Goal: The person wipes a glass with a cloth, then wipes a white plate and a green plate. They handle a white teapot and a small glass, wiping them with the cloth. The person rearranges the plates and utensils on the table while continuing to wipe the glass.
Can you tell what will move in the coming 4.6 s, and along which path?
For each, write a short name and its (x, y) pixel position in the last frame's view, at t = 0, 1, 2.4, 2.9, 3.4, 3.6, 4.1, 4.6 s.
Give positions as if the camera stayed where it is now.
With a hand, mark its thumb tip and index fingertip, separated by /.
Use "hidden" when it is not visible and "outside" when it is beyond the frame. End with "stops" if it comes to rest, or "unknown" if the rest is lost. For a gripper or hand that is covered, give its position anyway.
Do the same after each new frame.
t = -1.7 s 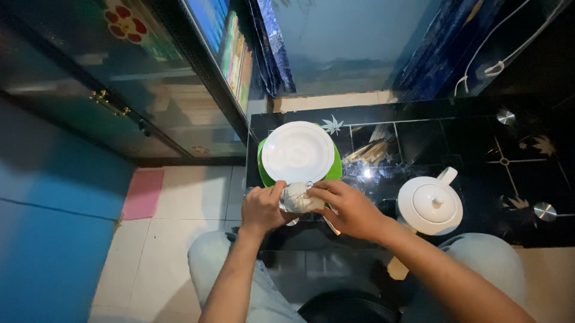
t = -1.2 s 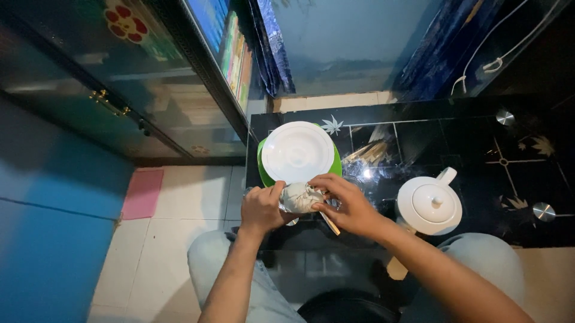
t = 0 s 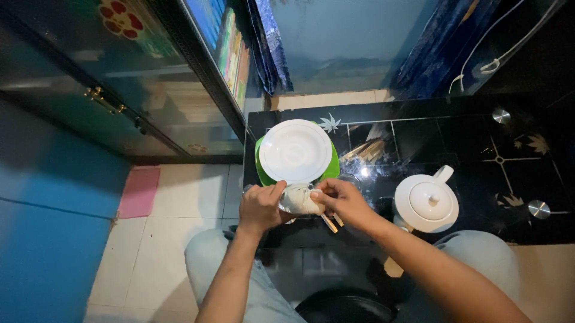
tall clear glass: (284, 198) (282, 196) (284, 198) (281, 193) (278, 173) (280, 175) (286, 152) (287, 158)
off-white cloth: (303, 199) (296, 196) (301, 197) (297, 193) (292, 170) (295, 171) (300, 150) (302, 156)
left hand: (301, 206)/(285, 186) (299, 207)/(282, 186) (304, 207)/(286, 185) (301, 204)/(283, 181) (292, 176)/(279, 160) (293, 179)/(282, 163) (297, 154)/(289, 140) (286, 156)/(290, 147)
right hand: (313, 195)/(314, 196) (311, 207)/(303, 188) (312, 207)/(310, 184) (310, 203)/(305, 181) (308, 178)/(302, 159) (310, 181)/(306, 163) (314, 158)/(313, 140) (314, 154)/(315, 151)

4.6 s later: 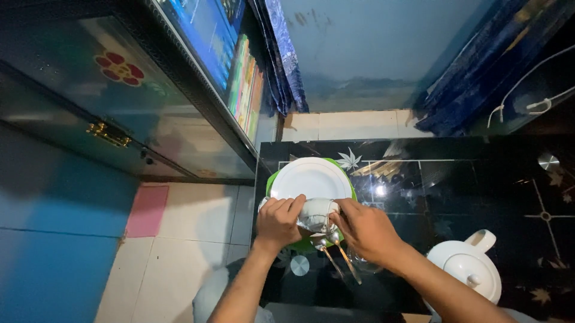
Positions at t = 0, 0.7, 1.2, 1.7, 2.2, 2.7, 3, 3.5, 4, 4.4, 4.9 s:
left hand: (300, 210)/(305, 199) (301, 209)/(301, 198) (314, 217)/(301, 201) (306, 211)/(302, 198) (311, 215)/(303, 199) (316, 216)/(306, 200) (318, 217)/(305, 200) (309, 215)/(300, 197) (315, 219)/(306, 200) (312, 218)/(312, 204) (298, 213)/(309, 201)
right hand: (333, 215)/(333, 207) (331, 213)/(335, 220) (336, 222)/(329, 207) (330, 233)/(326, 205) (337, 221)/(330, 208) (333, 215)/(334, 222) (330, 213)/(336, 230) (329, 227)/(323, 205) (333, 218)/(331, 215) (337, 213)/(341, 205) (334, 212)/(340, 201)

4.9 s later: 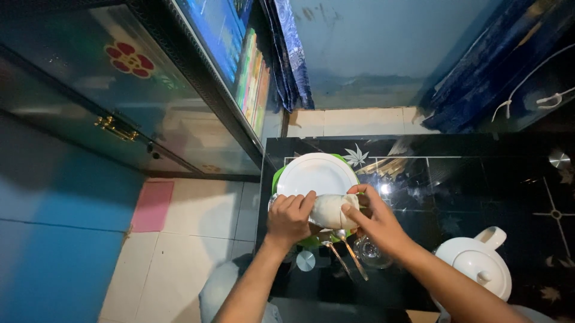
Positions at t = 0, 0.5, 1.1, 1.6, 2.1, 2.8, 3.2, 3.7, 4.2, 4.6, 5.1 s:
left hand: (306, 208)/(317, 195) (327, 211)/(313, 194) (332, 215)/(320, 196) (316, 207)/(320, 193) (320, 210)/(321, 195) (330, 212)/(315, 195) (338, 223)/(316, 197) (337, 221)/(318, 199) (341, 227)/(319, 201) stops
right hand: (343, 206)/(349, 196) (342, 216)/(340, 197) (347, 213)/(347, 225) (349, 211)/(356, 205) (354, 217)/(346, 203) (350, 235)/(341, 205) (370, 235)/(347, 207) (364, 233)/(348, 206) (364, 229)/(349, 205) stops

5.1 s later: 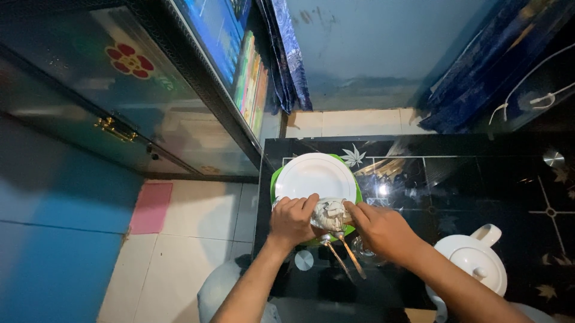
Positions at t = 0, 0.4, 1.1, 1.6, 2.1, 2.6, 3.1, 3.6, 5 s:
tall clear glass: (314, 213) (314, 213) (313, 210) (313, 210) (313, 210) (311, 207) (310, 206) (311, 211) (291, 311)
off-white cloth: (331, 214) (331, 214) (332, 210) (331, 211) (331, 210) (330, 207) (327, 205) (328, 209) (311, 314)
left hand: (339, 226)/(316, 199) (334, 216)/(320, 199) (332, 215)/(317, 196) (330, 215)/(317, 196) (332, 215)/(317, 197) (326, 211)/(314, 191) (328, 216)/(309, 193) (334, 223)/(313, 196) (285, 294)/(293, 284)
right hand: (360, 225)/(347, 203) (351, 221)/(347, 208) (347, 218)/(344, 208) (347, 217)/(344, 207) (347, 211)/(346, 210) (342, 205)/(343, 200) (352, 218)/(334, 204) (356, 219)/(338, 208) (341, 322)/(323, 305)

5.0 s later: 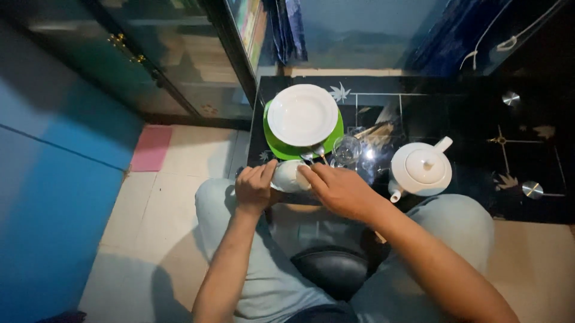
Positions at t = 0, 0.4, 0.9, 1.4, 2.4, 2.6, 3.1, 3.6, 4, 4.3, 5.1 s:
tall clear glass: (276, 176) (281, 173) (288, 172) (287, 169) (286, 165) (283, 165) (279, 171) (291, 174) (284, 167) (265, 157) (264, 159)
off-white cloth: (291, 176) (295, 171) (306, 171) (302, 168) (312, 164) (322, 157) (304, 166) (308, 172) (290, 155) (266, 142) (265, 145)
white teapot: (420, 169) (420, 169) (420, 169) (420, 169) (420, 169) (420, 169) (420, 169) (420, 169) (420, 169) (416, 168) (395, 133)
left hand: (272, 165)/(279, 160) (296, 176)/(281, 158) (294, 166)/(292, 157) (290, 163)/(289, 155) (283, 154)/(288, 149) (292, 160)/(282, 152) (288, 169)/(280, 159) (298, 170)/(291, 165) (308, 170)/(276, 148) (295, 160)/(264, 146) (292, 162)/(258, 147)
right hand: (314, 185)/(301, 167) (311, 179)/(307, 166) (318, 156)/(326, 178) (317, 170)/(313, 155) (326, 146)/(327, 162) (336, 138)/(335, 154) (319, 174)/(303, 156) (313, 177)/(309, 163) (388, 145)/(404, 112) (416, 204)/(403, 147) (396, 159)/(384, 123)

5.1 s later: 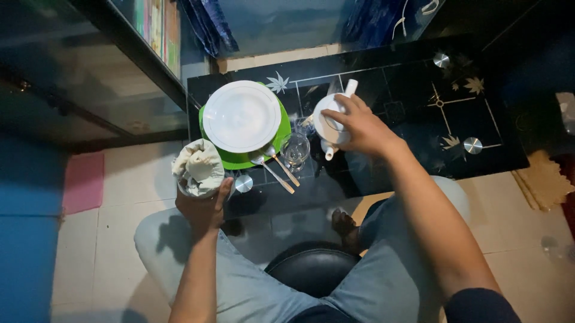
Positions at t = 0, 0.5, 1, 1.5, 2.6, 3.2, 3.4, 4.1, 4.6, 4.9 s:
tall clear glass: (201, 181) (210, 178) (229, 181) (260, 191) (346, 180) (337, 161) stops
off-white cloth: (199, 166) (210, 164) (232, 168) (271, 181) (363, 163) (348, 152) (344, 151) (339, 148) (346, 145) (346, 145)
white teapot: (337, 119) (325, 110) stops
white deep plate: (242, 117) (242, 117) (242, 117) (242, 117) (242, 117) (240, 117) (241, 117) (232, 115) (199, 143) (197, 185)
left hand: (234, 177)/(192, 169) (238, 175)/(198, 160) (256, 181)/(215, 162) (277, 194)/(258, 180) (226, 152)/(211, 156) (233, 134)/(209, 142) (232, 133)/(208, 139) (225, 133)/(197, 142) (194, 164)/(162, 172) (190, 203)/(159, 211)
right hand: (343, 147)/(323, 113) (326, 139)/(308, 104) (323, 139)/(307, 96) (278, 207)/(268, 188) (358, 195)/(347, 159) (348, 177)/(338, 149) (345, 174)/(334, 148) (339, 169)/(330, 144) (326, 182)/(319, 171) (276, 199)/(265, 177)

